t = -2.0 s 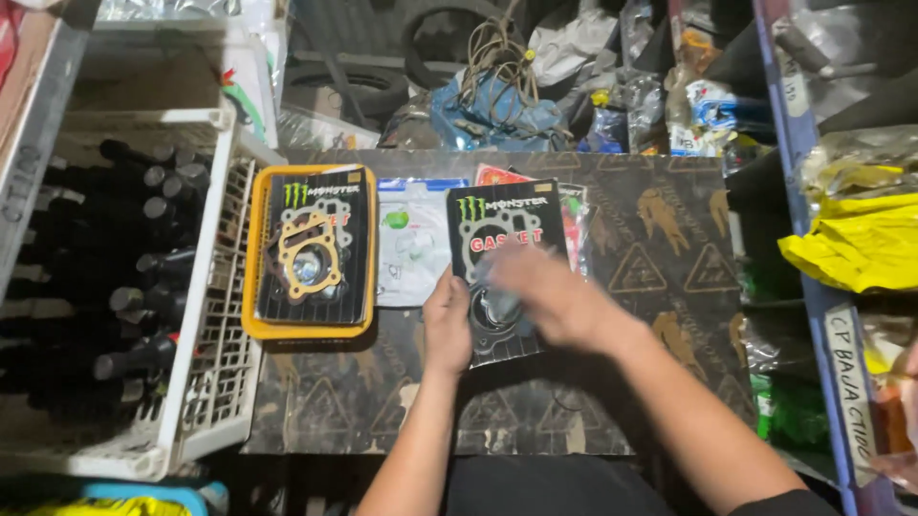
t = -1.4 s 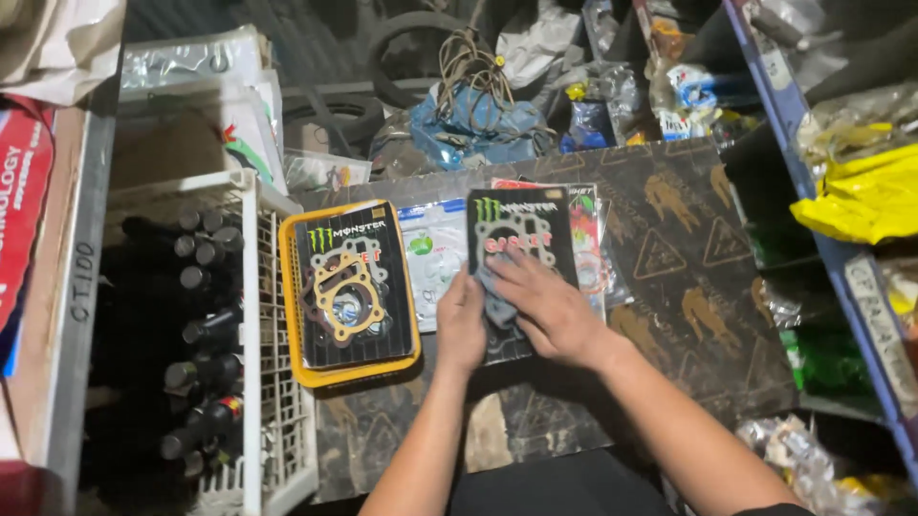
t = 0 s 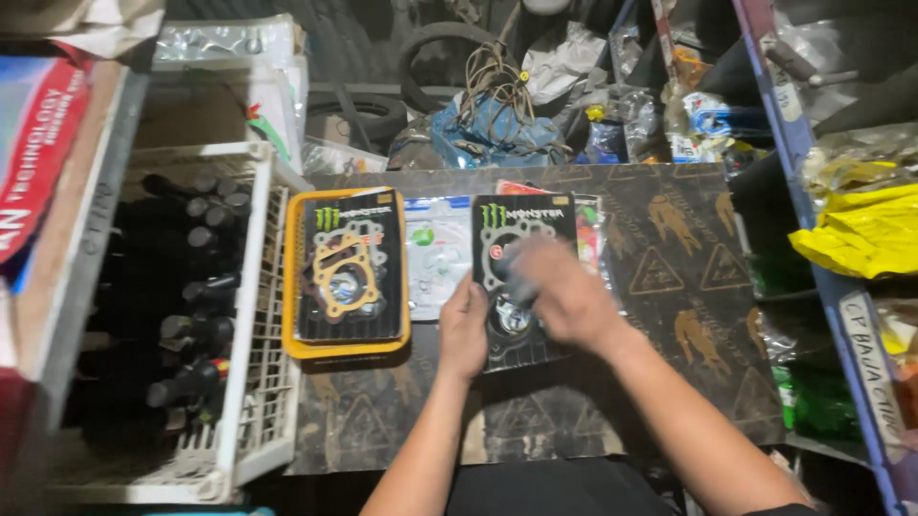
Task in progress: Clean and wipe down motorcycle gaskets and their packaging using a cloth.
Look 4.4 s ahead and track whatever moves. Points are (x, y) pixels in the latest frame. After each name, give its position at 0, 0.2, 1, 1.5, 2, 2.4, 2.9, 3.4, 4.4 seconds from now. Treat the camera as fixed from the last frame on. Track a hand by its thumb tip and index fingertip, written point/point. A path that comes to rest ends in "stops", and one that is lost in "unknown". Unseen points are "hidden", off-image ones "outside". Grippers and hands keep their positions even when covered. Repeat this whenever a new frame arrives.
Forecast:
black Monster gasket package: (528, 281) (515, 293) (593, 298) (541, 281) (510, 289) (566, 285) (543, 265) (512, 278) (552, 283)
small grey cloth: (518, 272) (479, 286) (597, 261) (518, 299) (508, 258) (571, 247) (528, 297) (510, 242) (556, 285)
left hand: (475, 288)/(488, 267) (464, 296)/(480, 278) (537, 302)/(544, 281) (488, 287)/(497, 268) (454, 291)/(474, 271) (513, 290)/(521, 272) (492, 275)/(503, 253) (457, 275)/(478, 260) (504, 289)/(509, 272)
right hand: (532, 291)/(513, 255) (501, 305)/(476, 272) (615, 273)/(592, 244) (536, 314)/(508, 284) (517, 269)/(504, 233) (578, 269)/(581, 225) (538, 317)/(518, 284) (526, 255)/(519, 222) (567, 298)/(550, 259)

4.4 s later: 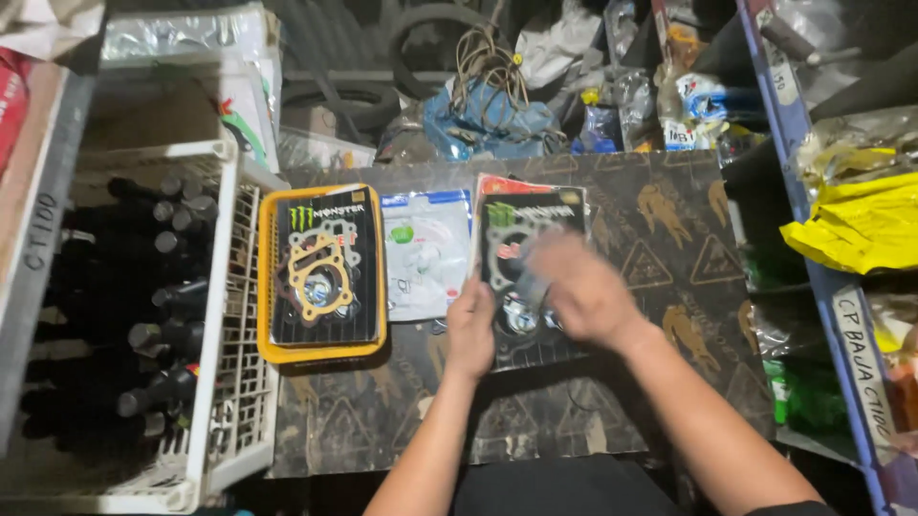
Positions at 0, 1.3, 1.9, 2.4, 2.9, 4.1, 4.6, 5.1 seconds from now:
black Monster gasket package: (534, 278) (598, 282) (507, 268) (473, 245) (551, 260) (497, 273) (542, 267) (497, 273)
small grey cloth: (532, 282) (567, 251) (476, 260) (451, 268) (555, 273) (494, 254) (528, 305) (501, 248)
left hand: (483, 285)/(491, 266) (549, 290)/(558, 268) (456, 270)/(469, 252) (423, 255)/(432, 234) (502, 274)/(504, 253) (447, 275)/(462, 253) (491, 276)/(499, 254) (442, 275)/(457, 255)
right hand: (544, 295)/(526, 256) (584, 275)/(564, 227) (491, 280)/(480, 243) (458, 293)/(453, 246) (574, 294)/(555, 260) (504, 277)/(494, 239) (540, 328)/(517, 288) (510, 270)/(502, 231)

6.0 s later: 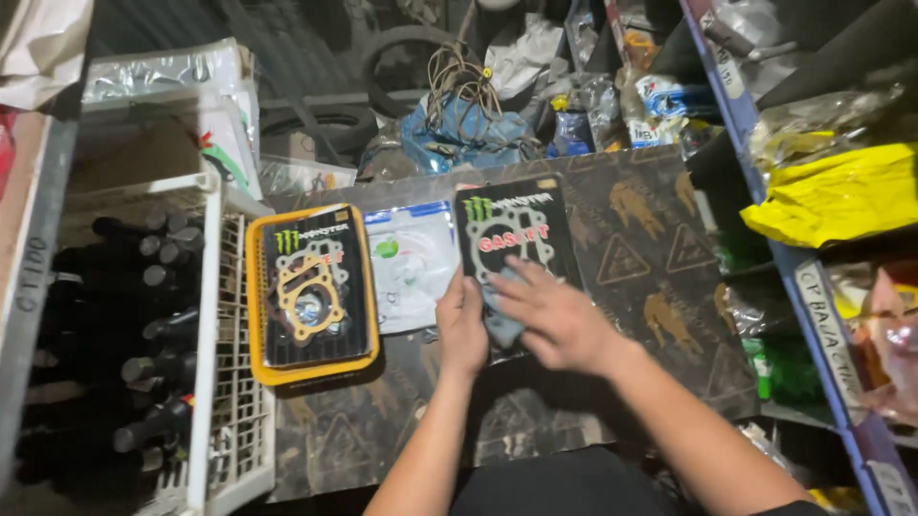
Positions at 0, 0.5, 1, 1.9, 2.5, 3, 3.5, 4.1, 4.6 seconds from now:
black Monster gasket package: (521, 267) (558, 289) (482, 272) (534, 272) (477, 296) (516, 279) (546, 274) (483, 285) (509, 268)
small grey cloth: (503, 311) (543, 241) (456, 313) (515, 296) (459, 277) (516, 292) (534, 260) (492, 252) (490, 284)
left hand: (470, 278)/(477, 255) (511, 299)/(511, 280) (430, 279)/(446, 257) (481, 283)/(487, 263) (424, 294)/(443, 277) (467, 287)/(472, 271) (496, 286)/(503, 266) (428, 282)/(447, 264) (459, 277)/(469, 257)
right hand: (518, 329)/(490, 301) (557, 263)/(547, 227) (474, 333)/(448, 301) (534, 308)/(504, 279) (477, 290)/(457, 259) (538, 307)/(512, 278) (543, 278)/(531, 234) (493, 272)/(498, 225) (501, 305)/(486, 261)

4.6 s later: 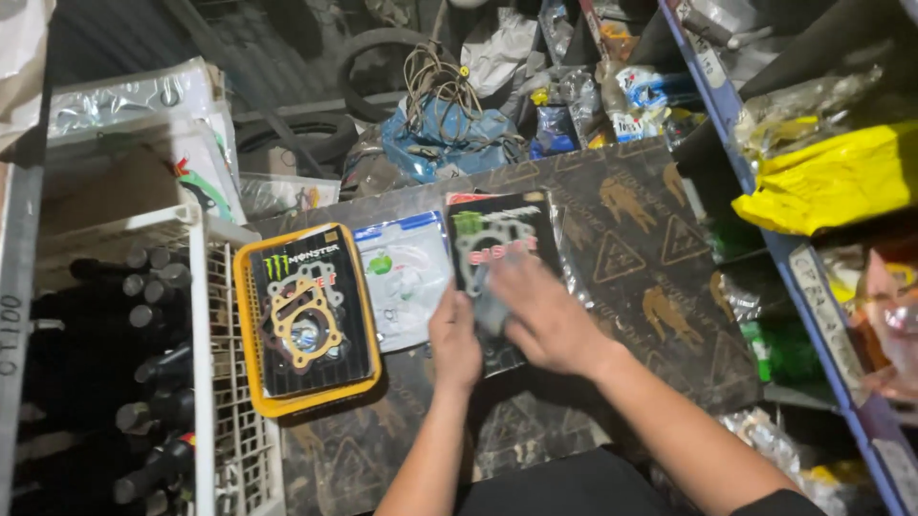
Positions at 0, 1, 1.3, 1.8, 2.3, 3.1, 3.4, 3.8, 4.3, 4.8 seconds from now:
black Monster gasket package: (509, 281) (479, 280) (480, 285) (542, 292) (488, 289) (508, 287) (529, 290) (505, 287) (478, 297) (519, 281)
small grey cloth: (492, 301) (452, 322) (451, 316) (540, 262) (475, 310) (478, 292) (510, 262) (465, 291) (472, 305) (498, 266)
left hand: (459, 295)/(468, 272) (423, 298)/(438, 274) (424, 303)/(439, 283) (497, 305)/(499, 283) (434, 304)/(443, 280) (457, 307)/(460, 282) (480, 311)/(485, 288) (458, 309)/(460, 288) (425, 309)/(437, 286) (474, 301)/(477, 280)
right hand: (504, 321)/(486, 278) (462, 341)/(443, 300) (466, 331)/(448, 293) (557, 277)/(538, 249) (488, 316)/(462, 295) (500, 300)/(474, 277) (522, 283)/(508, 230) (486, 300)/(460, 272) (486, 322)/(458, 298) (518, 273)/(492, 238)

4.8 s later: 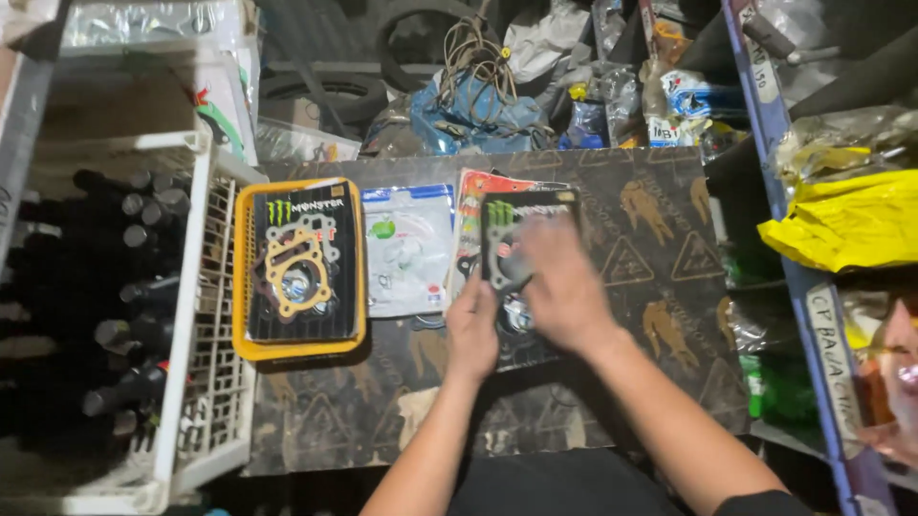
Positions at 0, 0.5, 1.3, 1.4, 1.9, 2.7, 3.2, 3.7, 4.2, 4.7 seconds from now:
black Monster gasket package: (532, 280) (490, 277) (534, 287) (534, 274) (524, 291) (532, 296) (525, 278) (466, 292) (466, 273) (548, 284)
small grey cloth: (515, 259) (480, 303) (524, 252) (507, 302) (534, 252) (506, 263) (527, 299) (448, 257) (446, 291) (536, 254)
left hand: (484, 291)/(490, 270) (439, 284)/(451, 264) (486, 289)/(495, 276) (482, 281)/(493, 262) (471, 289)/(485, 274) (482, 292)/(491, 282) (474, 282)/(495, 277) (419, 285)/(438, 271) (416, 272)/(437, 260) (505, 286)/(506, 272)
right hand: (533, 270)/(514, 230) (493, 318)/(462, 291) (526, 262)/(529, 221) (516, 322)/(495, 281) (539, 269)/(540, 227) (513, 280)/(506, 241) (548, 322)/(510, 291) (467, 272)/(442, 236) (460, 308)/(434, 277) (543, 267)/(531, 229)

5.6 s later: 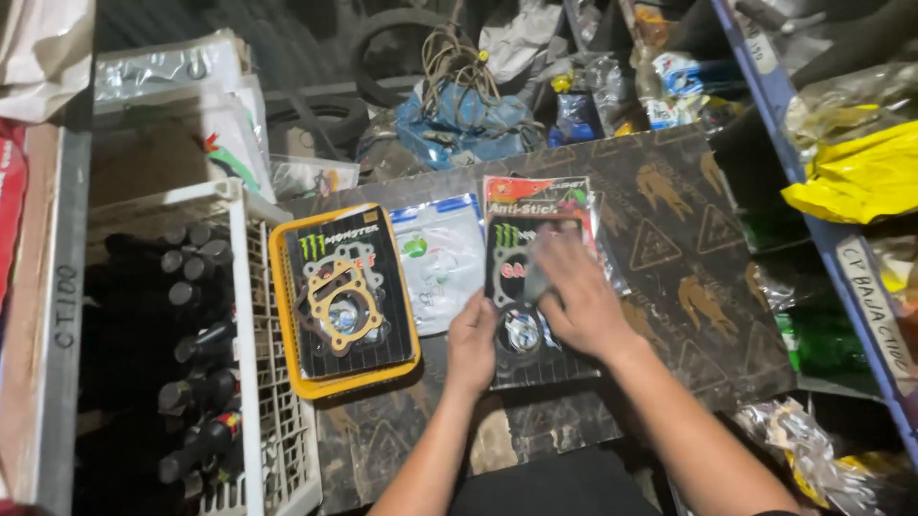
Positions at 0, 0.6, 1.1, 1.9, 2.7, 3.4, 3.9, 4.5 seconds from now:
black Monster gasket package: (541, 301) (583, 297) (551, 297) (570, 290) (564, 301) (577, 309) (626, 295) (537, 299)
small grey cloth: (536, 272) (591, 288) (524, 295) (569, 307) (557, 259) (569, 278) (598, 281) (533, 269)
left hand: (486, 302)/(499, 286) (531, 308)/(540, 289) (496, 310)/(506, 296) (517, 295)/(527, 280) (507, 311)/(513, 290) (525, 306)/(535, 289) (589, 307)/(600, 294) (491, 305)/(505, 287)
right hand: (543, 288)/(532, 250) (600, 298)/(578, 269) (546, 308)/(525, 272) (579, 325)/(559, 289) (568, 288)/(542, 259) (576, 301)/(583, 261) (610, 306)/(601, 276) (546, 305)/(533, 247)

